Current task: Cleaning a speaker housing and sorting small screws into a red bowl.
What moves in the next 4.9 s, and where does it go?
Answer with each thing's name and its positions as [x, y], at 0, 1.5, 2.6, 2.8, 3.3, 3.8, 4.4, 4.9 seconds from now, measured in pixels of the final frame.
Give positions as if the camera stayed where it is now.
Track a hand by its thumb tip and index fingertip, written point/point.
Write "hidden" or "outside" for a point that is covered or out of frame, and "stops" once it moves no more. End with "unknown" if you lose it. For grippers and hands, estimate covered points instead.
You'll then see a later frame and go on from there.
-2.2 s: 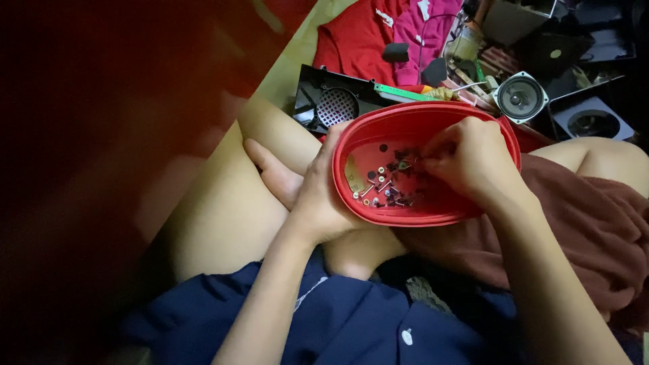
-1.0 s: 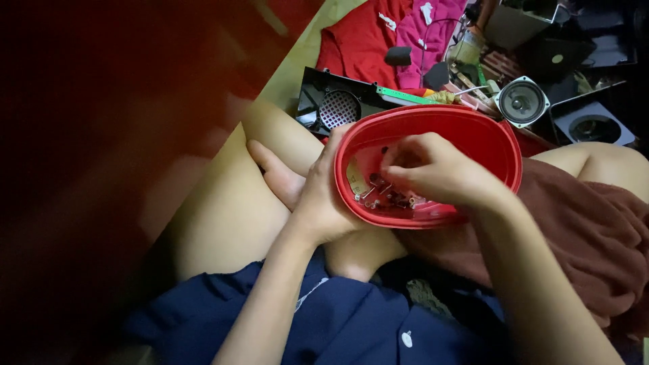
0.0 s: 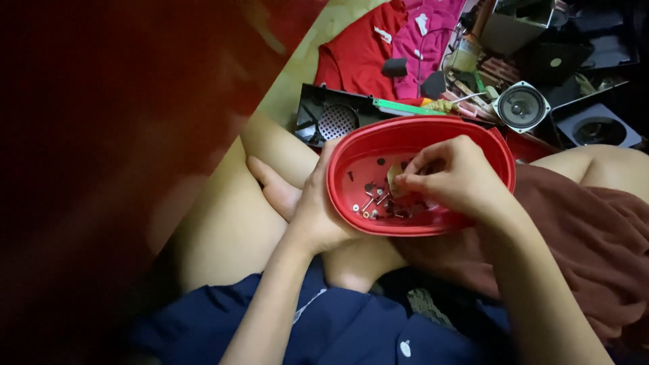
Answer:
bunch of small black screws: hidden [435, 183] [443, 170] [445, 168] [433, 181] [455, 182] hidden hidden
tan cardboard scrap: [396, 179] [354, 194] stops
right hand: [405, 187]/[406, 185] [405, 159]/[418, 162] [444, 117]/[429, 137] [436, 122]/[417, 141] [424, 132]/[409, 148] [429, 144]/[427, 174] [486, 149]/[469, 157] [476, 157]/[462, 162]

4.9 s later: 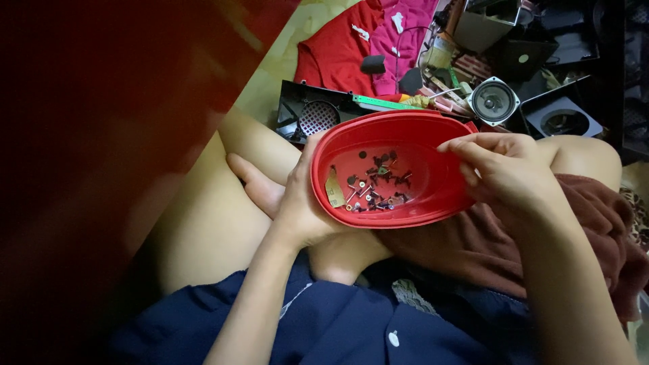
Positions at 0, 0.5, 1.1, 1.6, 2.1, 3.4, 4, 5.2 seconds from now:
red plastic bowl: [396, 170] [392, 170] [394, 167] [394, 167] [395, 168] [407, 172] [413, 171] [431, 158]
right hand: [454, 146]/[440, 152] [450, 146]/[435, 153] [449, 144]/[436, 150] [414, 185]/[415, 176] [439, 171]/[436, 161] [521, 157]/[509, 144] [545, 159]/[529, 147] [550, 132]/[541, 133]

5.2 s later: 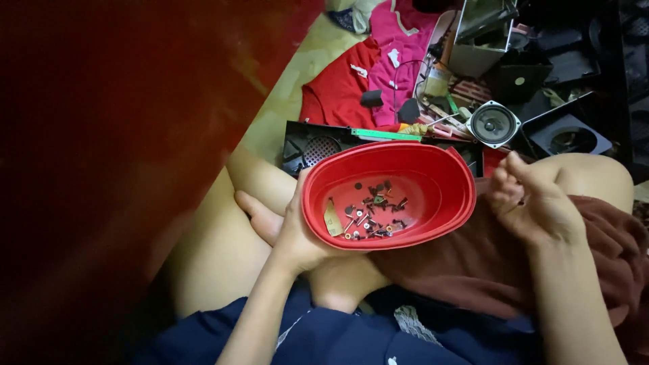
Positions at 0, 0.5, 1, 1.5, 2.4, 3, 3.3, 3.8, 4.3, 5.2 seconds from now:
red plastic bowl: [388, 196] [392, 157] [382, 34] [386, 35] [404, 47] stops
brown cloth: [497, 262] [497, 262] [497, 262] [497, 262] [497, 262] [500, 254] [534, 253] [553, 250] [547, 241] [537, 239]
bunch of small black screws: [520, 201] [514, 201] [507, 202] [493, 190] [491, 194] [486, 188] [492, 199] [493, 198] [493, 197] hidden
left hand: [365, 251]/[332, 170] [358, 219]/[322, 153] [373, 72]/[330, 37] [375, 103]/[338, 63] [390, 215]/[365, 216] [400, 192]/[406, 199] [414, 189]/[433, 189] [463, 188]/[476, 184] [439, 144]/[446, 131] [394, 178]/[407, 168]
right hand: [517, 157]/[511, 158] [522, 152]/[527, 179] [492, 168]/[481, 162] [491, 160]/[473, 158] [488, 151]/[462, 152] [485, 175]/[480, 138] [521, 148]/[500, 156] [498, 174]/[505, 142] [503, 161]/[497, 149] [405, 178]/[403, 165]

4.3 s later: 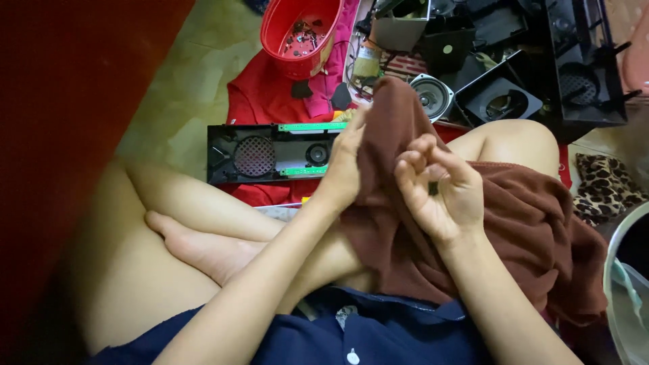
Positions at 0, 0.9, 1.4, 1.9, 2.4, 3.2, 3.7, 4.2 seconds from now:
brown cloth: [492, 225] [476, 227] [489, 228] [494, 236] [495, 236] [490, 231] stops
left hand: [379, 136]/[385, 121] [333, 177]/[343, 166] [388, 168]/[405, 164] [394, 180]/[402, 159] [401, 180]/[403, 164] [401, 176]/[404, 163] [401, 183]/[396, 160] [404, 183]/[396, 161]
right hand: [440, 150]/[432, 138] [337, 179]/[338, 163] [379, 136]/[385, 119] [379, 148]/[384, 148] [382, 156]/[389, 152] [381, 154]/[390, 162] [380, 152]/[392, 159] [381, 150]/[391, 156]

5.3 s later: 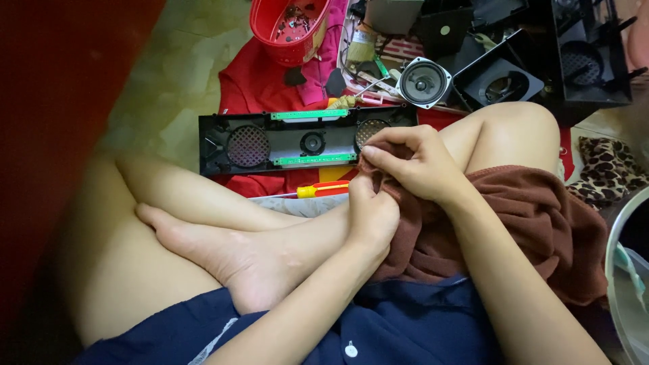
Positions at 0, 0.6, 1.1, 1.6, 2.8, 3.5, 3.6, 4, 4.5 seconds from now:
brown cloth: [492, 223] [474, 221] [474, 191] [516, 221] [483, 226] stops
bunch of small black screws: hidden hidden [393, 179] hidden [383, 206] [315, 188] [312, 189] [313, 185] [318, 190]
left hand: [395, 172]/[402, 160] [384, 182]/[393, 156] [373, 162]/[375, 145] [482, 220]/[494, 183] [280, 163]/[277, 144] [238, 172]/[277, 160] [249, 169]/[284, 165] [296, 194]/[283, 178] [310, 196]/[312, 183]
right hand: [364, 156]/[356, 152] [378, 146]/[389, 107] [414, 164]/[409, 202] [421, 170]/[414, 190] [411, 167]/[363, 171] [384, 134]/[282, 142] [382, 134]/[278, 143] [400, 128]/[285, 141] [396, 128]/[279, 147]

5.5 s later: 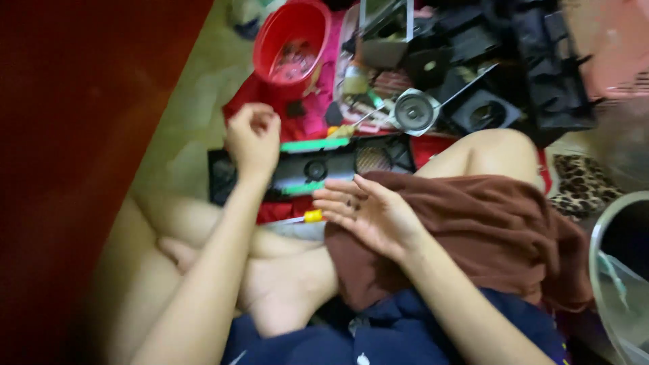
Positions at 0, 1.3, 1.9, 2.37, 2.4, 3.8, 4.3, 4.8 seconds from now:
left hand: [273, 122]/[271, 115] [260, 223]/[262, 225] [259, 222]/[261, 224] [260, 223]/[263, 223] [260, 222]/[262, 223] [264, 214]/[259, 213] [270, 200]/[291, 200] [282, 188]/[294, 198]
right hand: [361, 176]/[327, 183] [279, 186]/[274, 187] [279, 183]/[272, 186] [279, 183]/[270, 183] [279, 183]/[270, 184] [276, 183]/[269, 183] [275, 228]/[269, 225] [293, 198]/[285, 183]

